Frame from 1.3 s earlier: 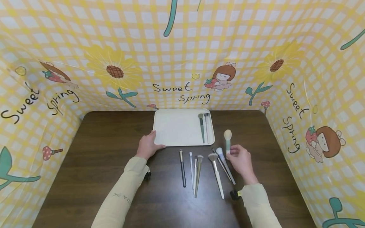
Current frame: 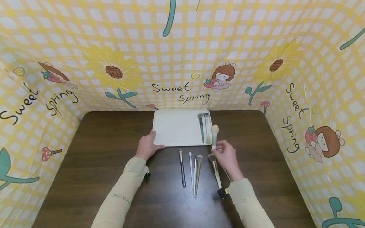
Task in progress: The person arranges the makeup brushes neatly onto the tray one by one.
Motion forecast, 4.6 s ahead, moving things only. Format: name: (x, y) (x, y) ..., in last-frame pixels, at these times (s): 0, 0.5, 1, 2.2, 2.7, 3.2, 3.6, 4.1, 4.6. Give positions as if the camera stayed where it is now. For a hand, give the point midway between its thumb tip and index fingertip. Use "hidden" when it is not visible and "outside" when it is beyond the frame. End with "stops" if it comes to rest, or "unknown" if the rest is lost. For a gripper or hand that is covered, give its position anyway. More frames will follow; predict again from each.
short mint-green powder brush: (214, 139) (212, 135) (208, 132) (199, 127) (196, 126) stops
right hand: (207, 146) (206, 143) (202, 139) (193, 135) (191, 131) (190, 132) (190, 132) (190, 135) (190, 131)

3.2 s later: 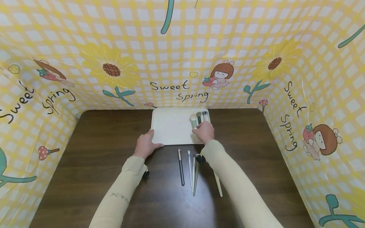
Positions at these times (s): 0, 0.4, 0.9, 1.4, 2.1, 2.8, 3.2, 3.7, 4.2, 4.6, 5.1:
right hand: (189, 130) (189, 131) (189, 133) (188, 130) (194, 126) (196, 124) (202, 121) (208, 123) (214, 129) (217, 138) (218, 149)

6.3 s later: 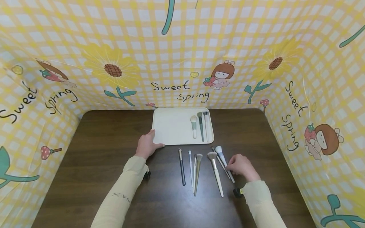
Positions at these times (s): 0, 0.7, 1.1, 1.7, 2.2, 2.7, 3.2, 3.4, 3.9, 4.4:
white brush with white bristles: (225, 163) (225, 163) (227, 159) (226, 155) (225, 153) (224, 150) (220, 146) (217, 145) (209, 143) (205, 139)
right hand: (221, 167) (221, 168) (222, 164) (221, 160) (221, 160) (219, 155) (214, 152) (211, 150) (204, 148) (199, 145)

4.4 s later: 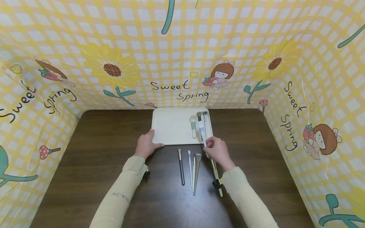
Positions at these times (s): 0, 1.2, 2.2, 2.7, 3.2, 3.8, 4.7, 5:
white brush with white bristles: (204, 139) (192, 131) (188, 126) stops
right hand: (199, 145) (187, 136) (183, 128) (183, 129) (185, 131) (185, 130) (185, 121) (188, 120)

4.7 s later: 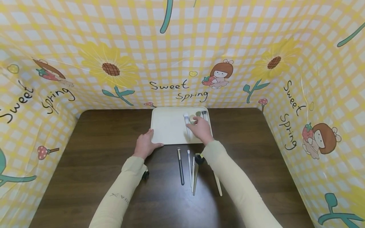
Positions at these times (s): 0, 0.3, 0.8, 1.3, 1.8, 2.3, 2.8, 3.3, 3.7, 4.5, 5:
thin dark-tipped eye brush: hidden hidden hidden (219, 162) (219, 162) (219, 162) (219, 162) (219, 161) (220, 161) (223, 157) (227, 148)
right hand: (184, 121) (187, 120) (196, 120) (209, 131) (216, 151) (218, 163) (219, 168) (218, 168) (218, 167) (219, 163) (221, 155)

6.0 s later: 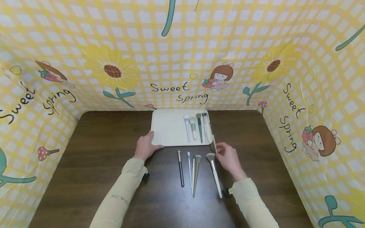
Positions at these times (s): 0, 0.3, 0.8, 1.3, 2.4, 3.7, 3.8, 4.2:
thin dark-tipped eye brush: (214, 141) (206, 139) (198, 137) (192, 133) (183, 130) stops
right hand: (210, 149) (203, 149) (196, 148) (190, 144) (179, 138) stops

